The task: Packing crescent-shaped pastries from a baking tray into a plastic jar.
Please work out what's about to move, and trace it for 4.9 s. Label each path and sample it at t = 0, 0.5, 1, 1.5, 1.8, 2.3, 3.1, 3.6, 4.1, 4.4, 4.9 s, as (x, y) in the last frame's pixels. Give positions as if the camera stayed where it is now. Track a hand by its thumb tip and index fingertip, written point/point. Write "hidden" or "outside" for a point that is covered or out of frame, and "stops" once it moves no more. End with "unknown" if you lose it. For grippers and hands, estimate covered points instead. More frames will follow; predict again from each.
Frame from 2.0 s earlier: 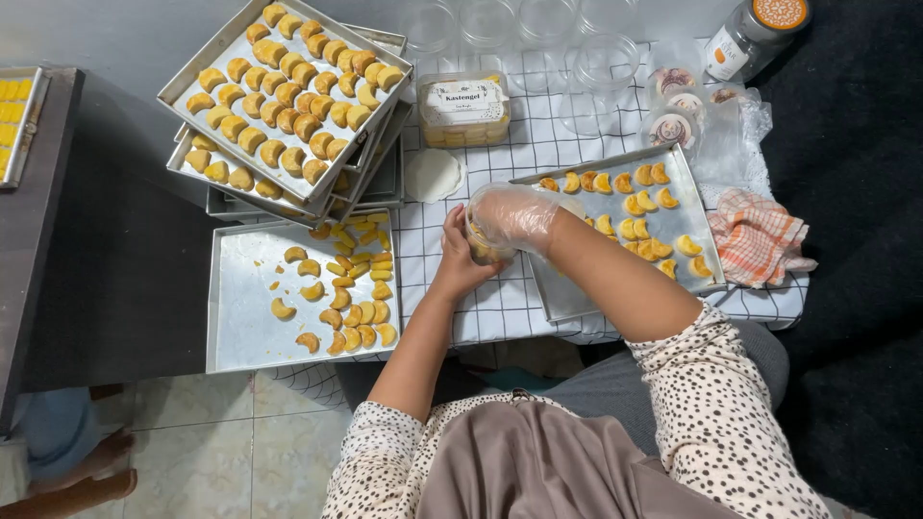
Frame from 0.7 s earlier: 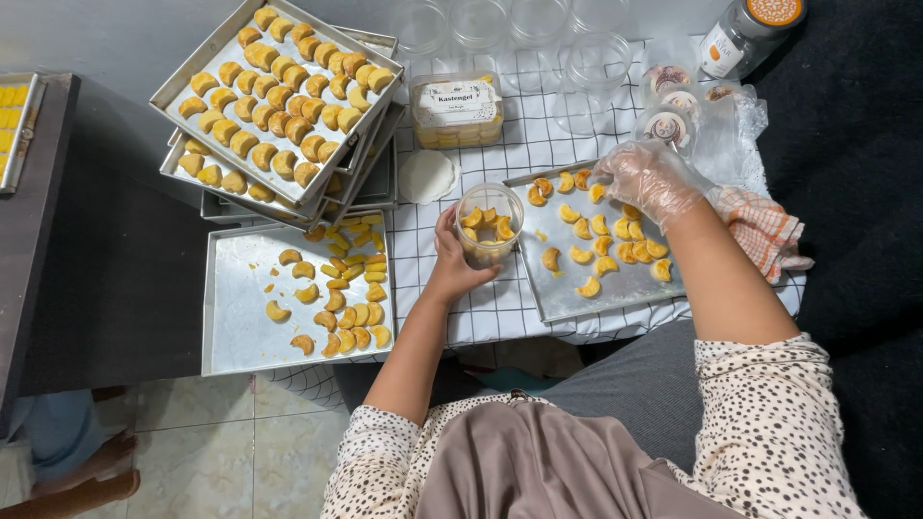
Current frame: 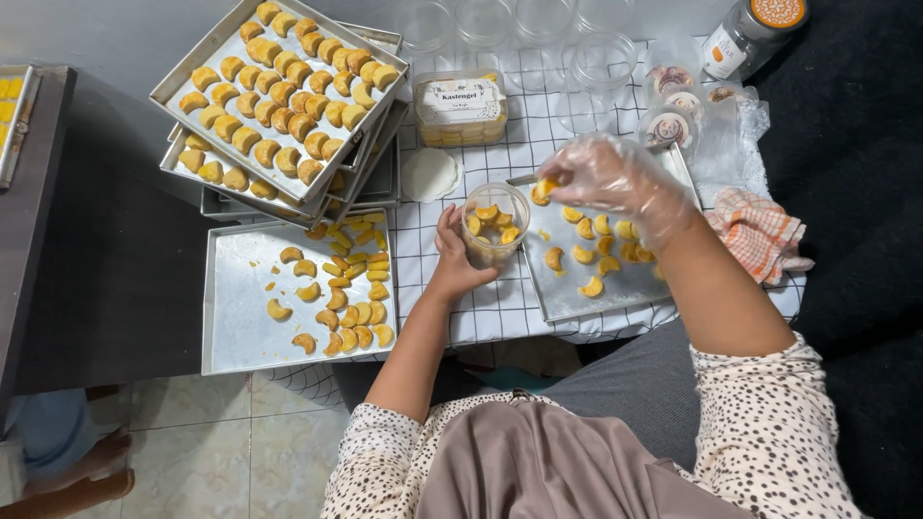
yellow crescent pastry: (573, 215) (573, 215) (573, 215) (573, 215) (573, 215) (573, 215) (573, 215) (575, 215) (578, 214) (576, 218) (567, 235)
right hand: (554, 195)/(547, 187) (492, 232)/(495, 232) (472, 239)/(479, 240) (478, 229)/(483, 232) (514, 192)/(521, 202) (675, 165)/(678, 173) (665, 212)/(653, 210) (560, 218)/(555, 210) (583, 205)/(584, 211) (574, 221)/(573, 219) (565, 205)/(563, 201)

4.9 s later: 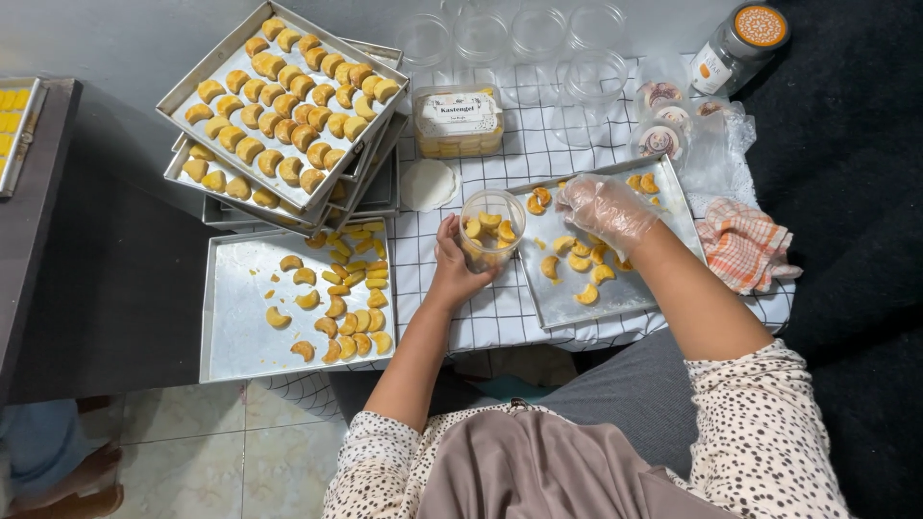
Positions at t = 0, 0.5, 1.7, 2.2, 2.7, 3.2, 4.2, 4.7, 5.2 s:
yellow crescent pastry: (562, 244) (546, 240) (550, 231) (517, 203) hidden hidden hidden hidden hidden
right hand: (560, 215)/(558, 211) (552, 240)/(548, 240) (561, 235)/(550, 213) (523, 215)/(516, 198) (477, 242)/(484, 238) (476, 238)/(482, 240) (489, 235)/(484, 236) (484, 237)/(484, 240) (567, 228)/(553, 220)

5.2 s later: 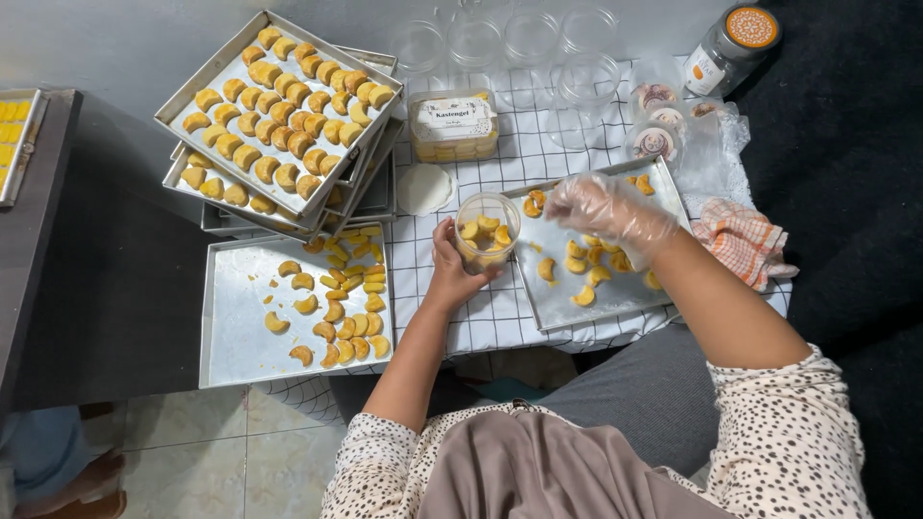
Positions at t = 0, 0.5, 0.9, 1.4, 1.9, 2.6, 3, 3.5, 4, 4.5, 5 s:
golden crescent pastry: (545, 270) (545, 270) (536, 220) hidden hidden hidden hidden hidden hidden hidden hidden
yellow crescent pastry: (574, 265) (574, 265) (574, 265) (574, 265) (574, 265) (574, 265) (574, 265) (570, 275) (561, 275) (556, 269) (527, 226)
right hand: (564, 228)/(549, 221) (551, 266)/(538, 268) (546, 218)/(530, 209) (466, 257)/(474, 262) (475, 244)/(483, 244) (521, 209)/(518, 206) (594, 257)/(592, 260) (573, 261)/(570, 266) (570, 283)/(561, 276) (573, 279)/(561, 268) (538, 231)/(528, 221)

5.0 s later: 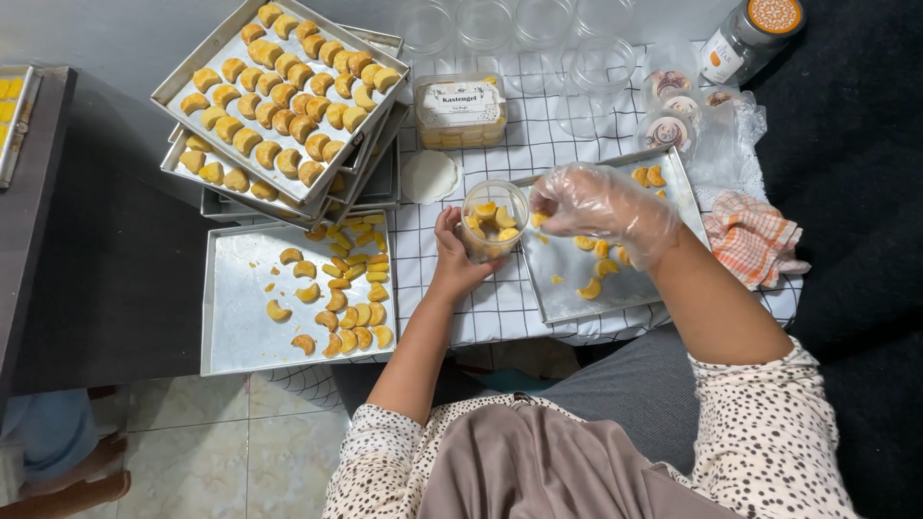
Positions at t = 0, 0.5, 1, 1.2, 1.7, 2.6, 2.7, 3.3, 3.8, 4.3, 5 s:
golden crescent pastry: (606, 268) (606, 268) (606, 268) (606, 268) (606, 268) hidden hidden hidden (562, 234) hidden hidden
right hand: (548, 223)/(538, 212) (491, 226)/(494, 230) (489, 232)/(493, 232) (485, 235)/(491, 233) (528, 197)/(532, 199) (595, 255)/(596, 257) (588, 252)/(590, 255) (585, 255)/(586, 257) (564, 238)/(572, 234) (492, 232)/(496, 231) (487, 237)/(488, 238)

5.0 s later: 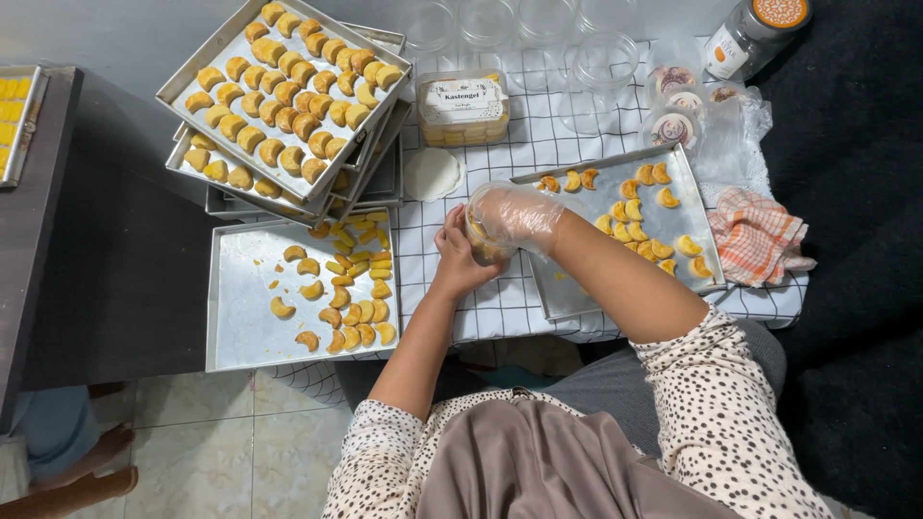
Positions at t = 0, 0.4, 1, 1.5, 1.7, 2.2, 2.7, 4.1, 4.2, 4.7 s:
right hand: (489, 237)/(490, 237) (483, 233)/(484, 234) (658, 211)/(656, 222) (685, 264)/(699, 283) (667, 285)/(673, 280) (616, 266)/(614, 244) (575, 195)/(575, 188) (585, 199)/(581, 209) (576, 196)/(573, 203) (579, 207)/(576, 200)

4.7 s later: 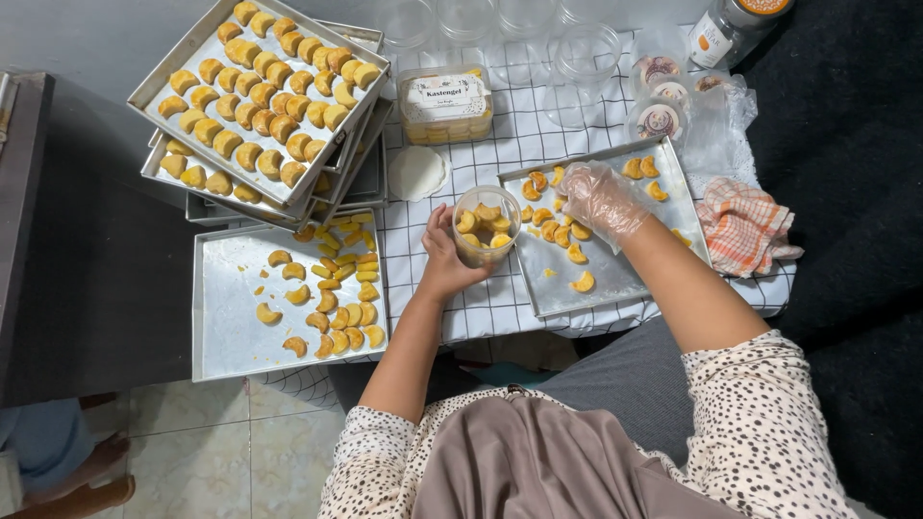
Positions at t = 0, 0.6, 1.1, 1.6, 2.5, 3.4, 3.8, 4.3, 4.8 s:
yellow crescent pastry: (677, 241) (677, 241) (677, 241) (677, 241) (677, 241) (649, 228) (642, 234) (626, 238) (487, 214)
right hand: (568, 202)/(565, 195) (496, 218)/(488, 214) (473, 240)/(476, 236) (464, 249)/(470, 245) (657, 162)/(650, 177) (645, 206)/(654, 211) (648, 237)/(642, 226) (635, 245)/(632, 236) (508, 217)/(506, 210)

